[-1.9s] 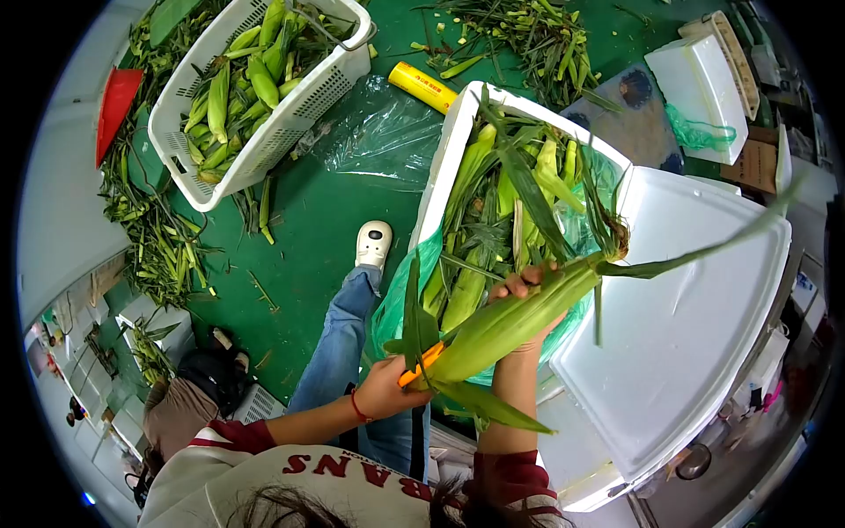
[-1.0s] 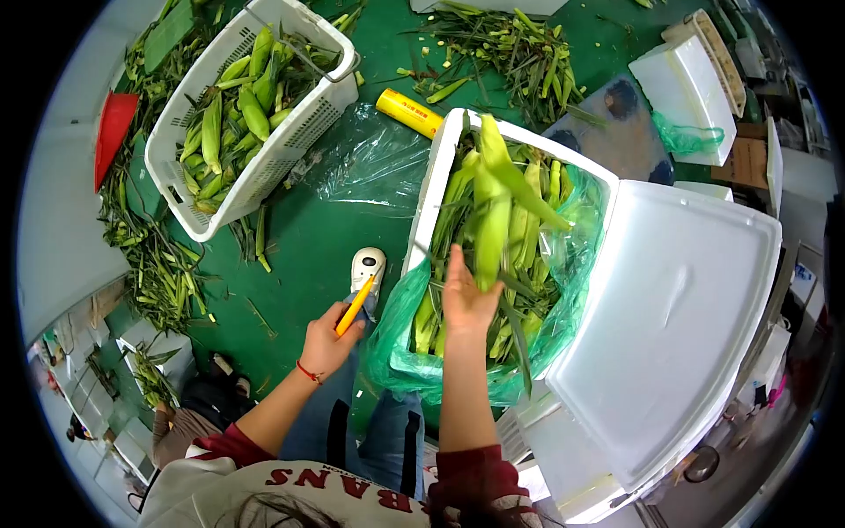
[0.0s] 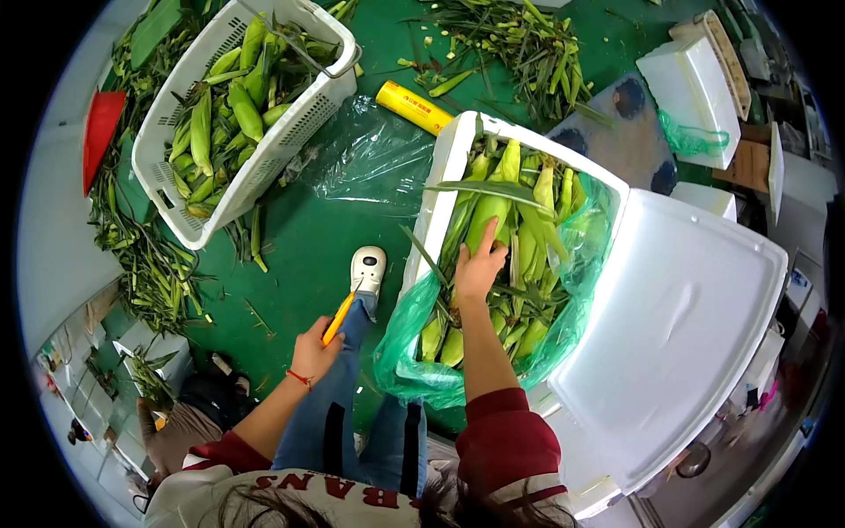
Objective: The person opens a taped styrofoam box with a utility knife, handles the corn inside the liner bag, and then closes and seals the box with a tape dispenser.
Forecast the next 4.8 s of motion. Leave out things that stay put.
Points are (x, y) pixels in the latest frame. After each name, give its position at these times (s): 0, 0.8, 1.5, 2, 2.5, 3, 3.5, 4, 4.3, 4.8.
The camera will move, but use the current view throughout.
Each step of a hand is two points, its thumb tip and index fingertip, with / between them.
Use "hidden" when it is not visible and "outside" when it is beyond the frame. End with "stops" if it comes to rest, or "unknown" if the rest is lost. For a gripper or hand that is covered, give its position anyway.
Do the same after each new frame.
ear of corn in green husk: (494, 205) (476, 213) (476, 213) (476, 213) (476, 213) (476, 213) (476, 213) hidden hidden hidden
orange utility knife: (338, 318) (476, 406) (606, 506) (606, 506) (606, 506) hidden hidden hidden hidden hidden
green plastic liner bag: (565, 304) (565, 304) (499, 341) (444, 367) (492, 305) (494, 295) (522, 292) hidden hidden hidden
white styrofoam box lid: (673, 323) (673, 323) (673, 323) (673, 323) (673, 323) (673, 323) (669, 326) (528, 259) (517, 255) (520, 257)
left hand: (341, 335)/(335, 327) (450, 454)/(473, 433) (441, 438)/(427, 413) (398, 388)/(383, 384) (599, 301)/(587, 296) (526, 276)/(550, 236) (472, 385)/(489, 355) (435, 340)/(418, 315) (430, 339)/(406, 309) (421, 338)/(403, 310)
right hand: (466, 248)/(497, 219) (460, 433)/(448, 417) (601, 521)/(607, 523) (479, 402)/(474, 396) (578, 357)/(581, 342) (546, 313)/(547, 298) (720, 397)/(719, 392) (454, 378)/(462, 346) (452, 352)/(454, 323) (484, 165)/(498, 137)

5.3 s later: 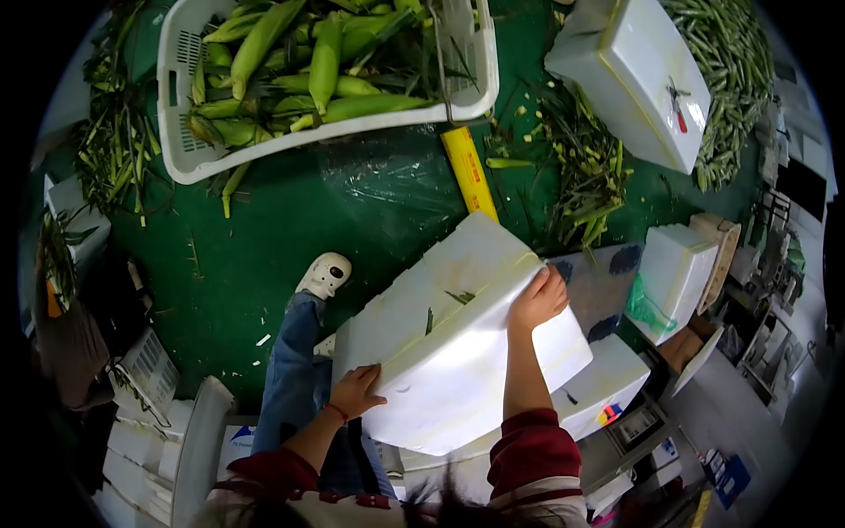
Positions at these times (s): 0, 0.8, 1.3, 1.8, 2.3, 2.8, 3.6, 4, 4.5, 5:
white styrofoam box lid: (475, 363) (461, 371) (475, 366) (472, 365) (466, 367) (463, 371) (457, 380) (463, 377) (463, 379) (457, 391)
left hand: (385, 401)/(379, 367) (452, 311)/(457, 280) (469, 300)/(463, 297) (432, 286)/(435, 287) (464, 301)/(456, 302) (439, 298)/(444, 299) (423, 335)/(417, 335) (397, 324)/(404, 331) (419, 324)/(415, 321) (282, 203)/(242, 166)

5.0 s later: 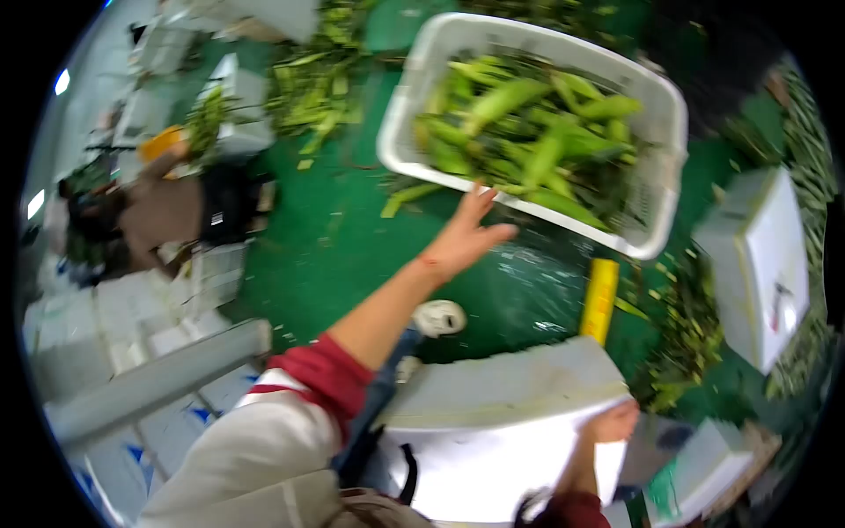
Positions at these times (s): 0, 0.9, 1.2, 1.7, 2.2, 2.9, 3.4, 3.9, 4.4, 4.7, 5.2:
white styrofoam box lid: (495, 469) (515, 459) (517, 458) (518, 459) (515, 460) (522, 453) (529, 463) (516, 465) (512, 471) (514, 465) (530, 461)
left hand: (505, 242)/(482, 194) (470, 436)/(466, 410) (468, 429)/(458, 415) (465, 422)/(458, 412) (465, 422)/(458, 411) (475, 435)/(480, 412) (470, 430)/(477, 415) (472, 425)/(471, 407) (411, 449)/(448, 449) (418, 458)/(446, 439) (421, 457)/(449, 431)
right hand: (632, 401)/(633, 401) (632, 399)/(639, 402) (632, 399)/(639, 402) (632, 398)/(639, 401) (632, 398)/(638, 401) (627, 403)/(633, 402) (532, 456)/(554, 457) (414, 474)/(440, 475) (422, 467)/(438, 465) (413, 466)/(435, 464) (407, 462)/(429, 457)

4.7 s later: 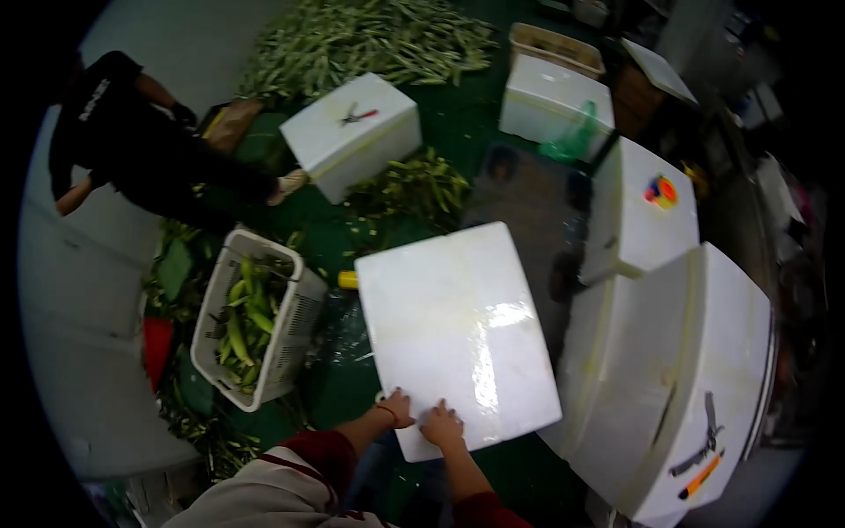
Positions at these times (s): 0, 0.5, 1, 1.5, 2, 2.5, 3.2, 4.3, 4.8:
right hand: (420, 428)/(434, 409) (415, 432)/(422, 414) (411, 430)/(431, 407) (441, 403)/(448, 395) outside outside outside outside outside/(524, 526)

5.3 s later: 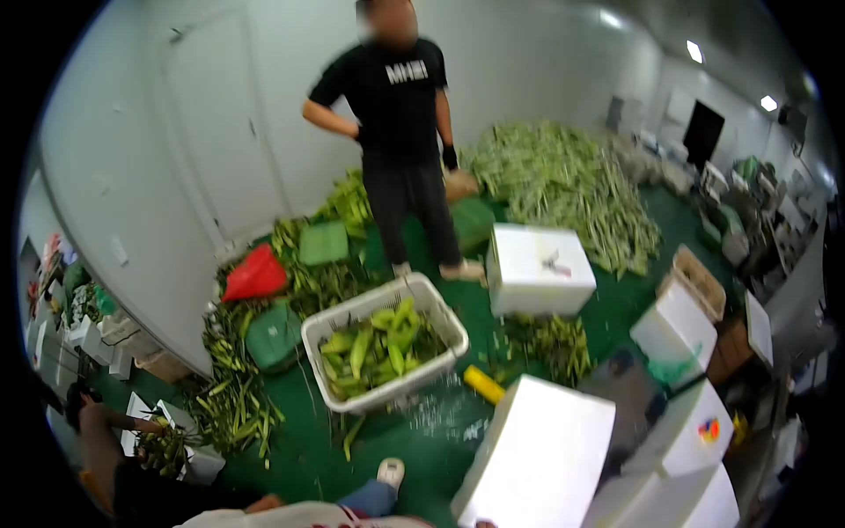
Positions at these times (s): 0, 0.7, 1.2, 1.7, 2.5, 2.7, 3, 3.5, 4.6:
blue and orange tape dispenser: (709, 430) (709, 430) (709, 430) (709, 430) (683, 404) (675, 400) (653, 381) (513, 458) (463, 521)
left hand: (285, 495)/(282, 498) (396, 371)/(389, 370) (565, 295)/(565, 289) (712, 399)/(719, 406) (691, 400)/(689, 401) (681, 393)/(680, 393) (649, 378)/(656, 376) (514, 415)/(526, 444) (540, 394)/(533, 378)
right hand: outside/(474, 521) (504, 468)/(499, 476) (722, 477)/(736, 482) (722, 484)/(726, 489) (722, 487)/(725, 490) (711, 474)/(718, 479) (647, 378)/(650, 395) (508, 456)/(492, 480) outside/(467, 527)

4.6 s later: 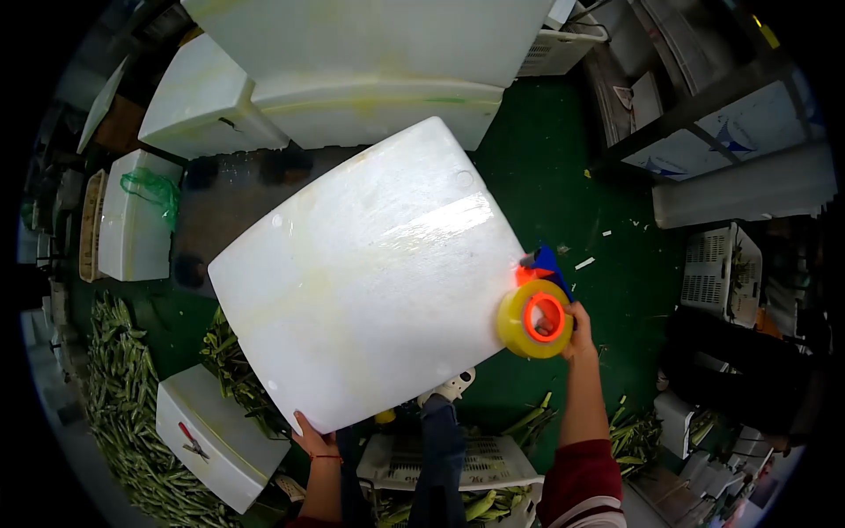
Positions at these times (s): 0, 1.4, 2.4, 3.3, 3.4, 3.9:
blue and orange tape dispenser: (536, 306) (501, 407) (631, 397) (649, 335) (652, 336) (633, 363)
left hand: (298, 410)/(293, 419) (224, 356)/(209, 335) (660, 334)/(660, 319) (652, 281)/(654, 264) (658, 285)/(653, 259) (578, 193)/(568, 180)
right hand: (567, 303)/(549, 304) (535, 412)/(518, 405) (638, 399)/(597, 375) (648, 334)/(611, 337) (652, 336)/(617, 339) (653, 347)/(624, 349)

